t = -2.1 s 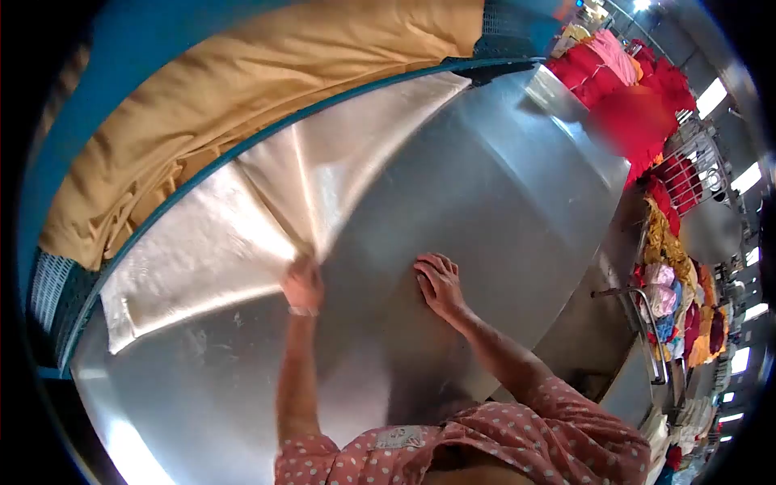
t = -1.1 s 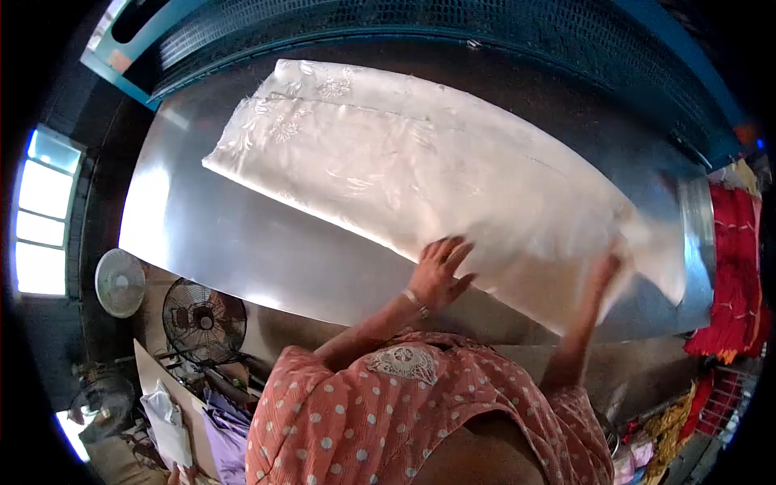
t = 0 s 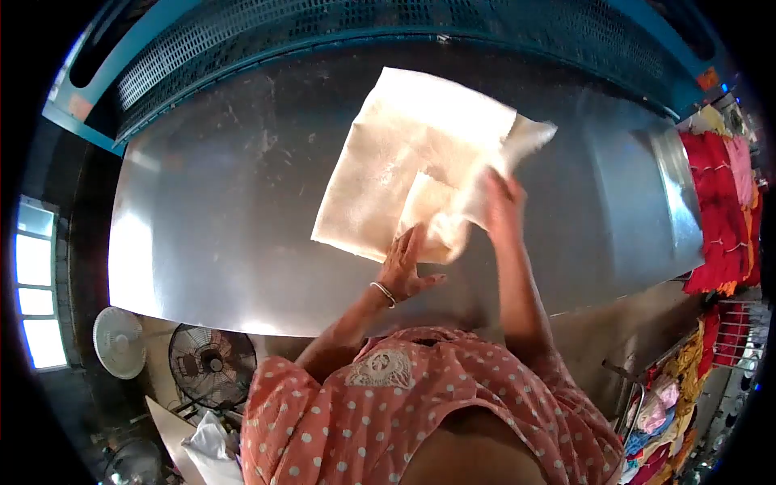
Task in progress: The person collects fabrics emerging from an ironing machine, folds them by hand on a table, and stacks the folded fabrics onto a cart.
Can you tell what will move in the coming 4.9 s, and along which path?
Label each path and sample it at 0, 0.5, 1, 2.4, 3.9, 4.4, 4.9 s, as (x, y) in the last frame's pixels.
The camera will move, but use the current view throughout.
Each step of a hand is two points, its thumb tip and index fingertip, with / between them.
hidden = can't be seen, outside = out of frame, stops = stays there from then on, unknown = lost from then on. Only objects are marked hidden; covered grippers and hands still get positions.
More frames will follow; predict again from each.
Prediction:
white floral-patterned satin cloth: (412, 164) (360, 189) (287, 215) (136, 241) stops
shiny gold satin cloth: outside outside outside outside (426, 161) (475, 188) (393, 166)
left hand: (438, 271)/(424, 234) (318, 272)/(303, 268) (220, 278)/(223, 272) (333, 243)/(333, 227) (261, 316)/(251, 310) (496, 308)/(502, 283) (309, 149)/(310, 143)
right hand: (488, 174)/(485, 171) (464, 188)/(452, 192) (290, 169)/(297, 160) (407, 242)/(412, 230) (557, 164)/(548, 159) (716, 268)/(718, 270) (375, 256)/(366, 232)

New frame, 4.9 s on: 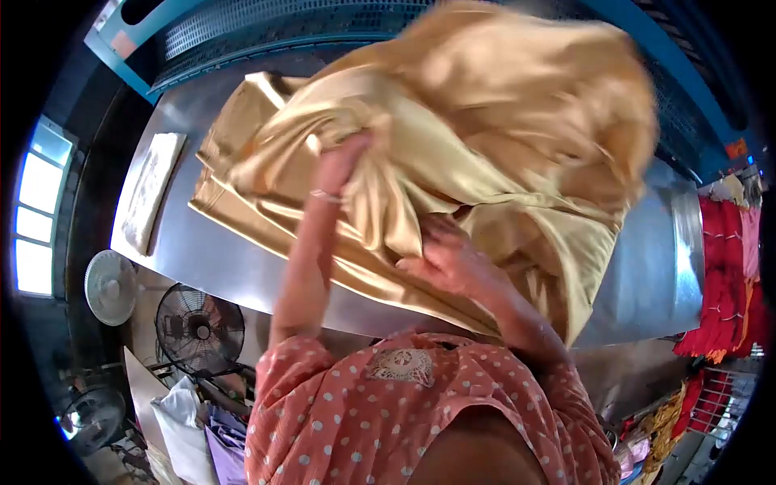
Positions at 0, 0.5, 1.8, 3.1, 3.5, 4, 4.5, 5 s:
shiny gold satin cloth: (443, 176) (387, 183) (491, 184) outside outside outside stops
left hand: (364, 139)/(365, 134) (260, 149)/(254, 153) (374, 144)/(352, 136) outside outside outside (431, 302)/(434, 287) (440, 120)/(447, 106)
right hand: (412, 259)/(409, 233) (492, 255)/(495, 240) (636, 182)/(621, 172) outside outside (329, 410)/(327, 406) (524, 250)/(527, 242) (530, 240)/(532, 233)

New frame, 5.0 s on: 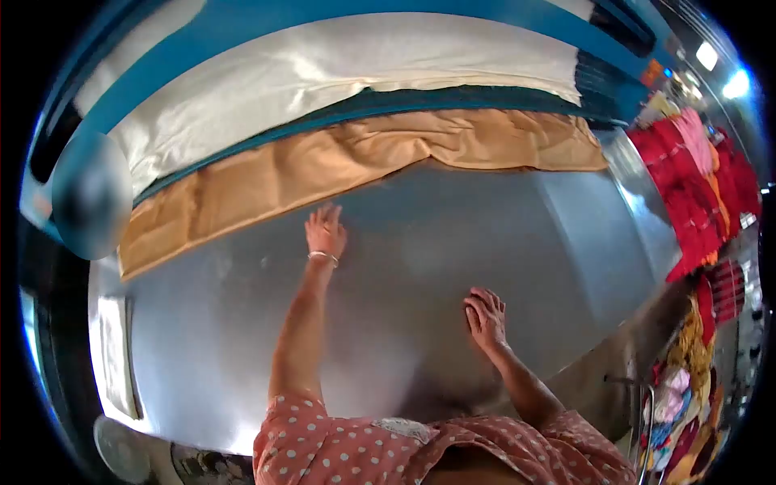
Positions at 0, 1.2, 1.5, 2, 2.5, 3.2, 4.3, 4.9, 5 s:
tan-orange satin cloth: (358, 155) (432, 313) (437, 286) (352, 312) (355, 292) (427, 292) (418, 389) outside outside
left hand: (336, 223)/(337, 206) (342, 422)/(334, 408) (479, 380)/(481, 368) (233, 318)/(225, 312) (212, 291)/(208, 283) (341, 381)/(321, 358) (415, 478)/(400, 467) unknown
right hand: (471, 308)/(470, 301) (631, 286)/(628, 280) (667, 257)/(668, 253) (444, 336)/(442, 315) (473, 338)/(473, 323) (516, 348)/(513, 343) (493, 361)/(479, 347) outside outside

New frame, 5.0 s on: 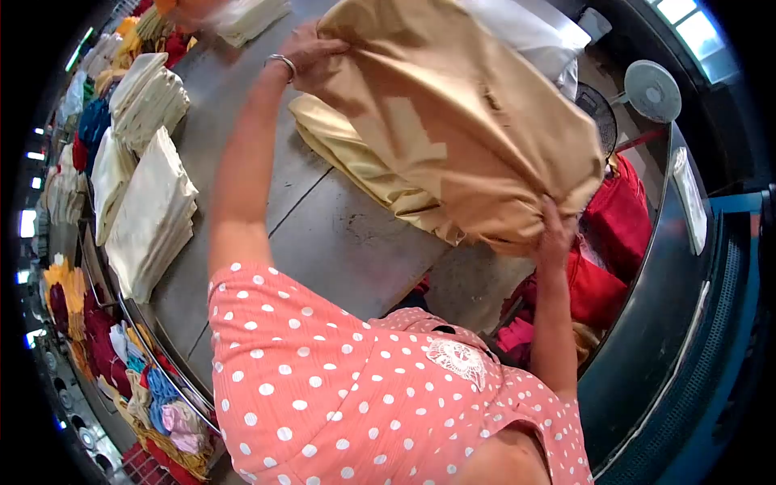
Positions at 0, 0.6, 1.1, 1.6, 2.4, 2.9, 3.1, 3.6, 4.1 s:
tan-orange satin cloth: (461, 115) (423, 137) stops
large cream cloth: (685, 346) (685, 346) (685, 346) (685, 346) (685, 346) (627, 451) (617, 454) (609, 442) (579, 450)
left hand: (341, 43)/(333, 26) (415, 165)/(413, 145) (565, 420)/(574, 423) (605, 414)/(606, 418) (581, 450)/(580, 451) (617, 443)/(617, 450) (615, 446)/(616, 448) (627, 377)/(627, 382) (618, 361)/(619, 363)
right hand: (552, 198)/(552, 185) (550, 333)/(546, 326) (565, 447)/(566, 443) (577, 451)/(578, 455) (575, 452)/(578, 455) (577, 452)/(579, 455) (577, 453)/(580, 456) (554, 478)/(553, 476) outside

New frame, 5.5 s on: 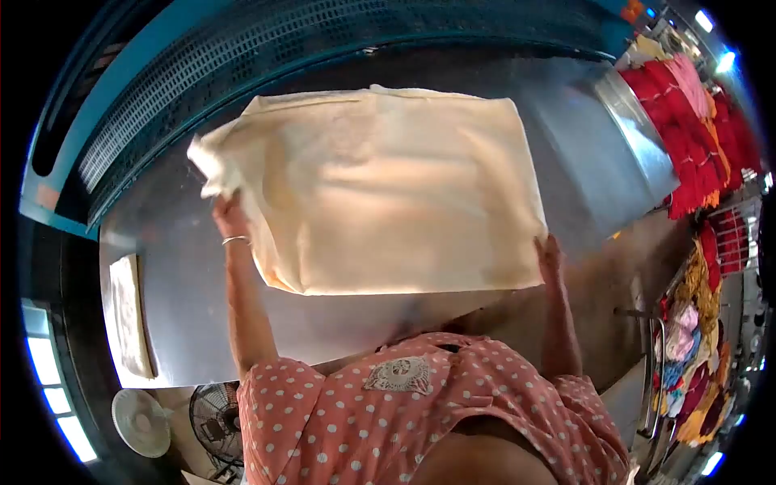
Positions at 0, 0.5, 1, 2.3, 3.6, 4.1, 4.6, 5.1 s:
large cream cloth: (388, 192) (517, 223) (386, 210) outside hidden hidden hidden hidden
narrow cream cloth with scalloped edge: (330, 62) (330, 62) (330, 62) (330, 62) (330, 62) (330, 62) (330, 62) (338, 78)
left hand: (243, 197)/(241, 192) (484, 332)/(484, 286) (372, 307)/(370, 291) (560, 461)/(570, 453) (428, 329)/(434, 307) (342, 191)/(344, 179) (330, 83)/(331, 76) (327, 139)/(330, 127)
right hand: (538, 242)/(545, 237) (573, 261)/(571, 246) (465, 231)/(458, 217) outside (714, 419)/(739, 371) (630, 135)/(637, 119) (423, 107)/(426, 89) (427, 130)/(428, 122)

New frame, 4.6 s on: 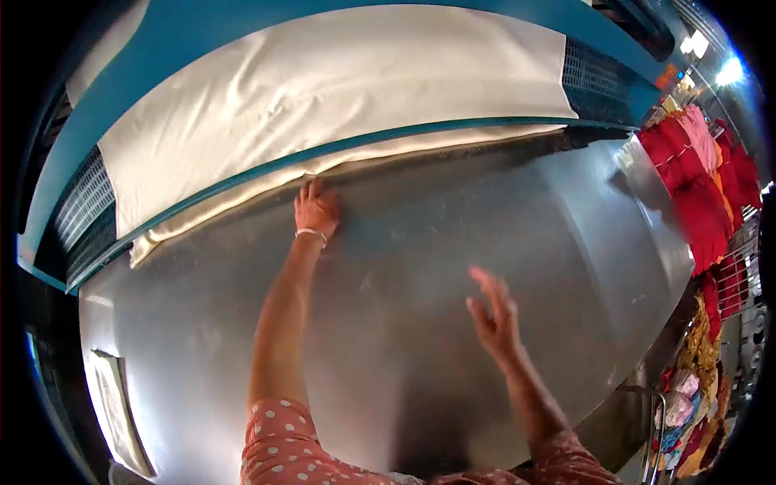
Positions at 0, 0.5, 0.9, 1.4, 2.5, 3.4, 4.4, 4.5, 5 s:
narrow cream cloth with scalloped edge: (321, 164) (343, 215) (306, 398) (379, 453) (267, 462) (185, 475) (106, 439) (110, 434) (117, 463)
left hand: (329, 203)/(331, 190) (328, 305)/(331, 290) outside/(235, 482) outside/(404, 478) (358, 468)/(331, 431) (207, 481)/(205, 471) (135, 461)/(134, 459) (136, 461)/(132, 460) (257, 450)/(246, 439)
right hand: (472, 301)/(480, 272) (465, 307)/(467, 293) (489, 317)/(473, 306) (630, 333)/(638, 316) (382, 425)/(377, 405) (233, 411)/(239, 391) (211, 414)/(210, 402) (255, 422)/(254, 411) (294, 458)/(288, 452)

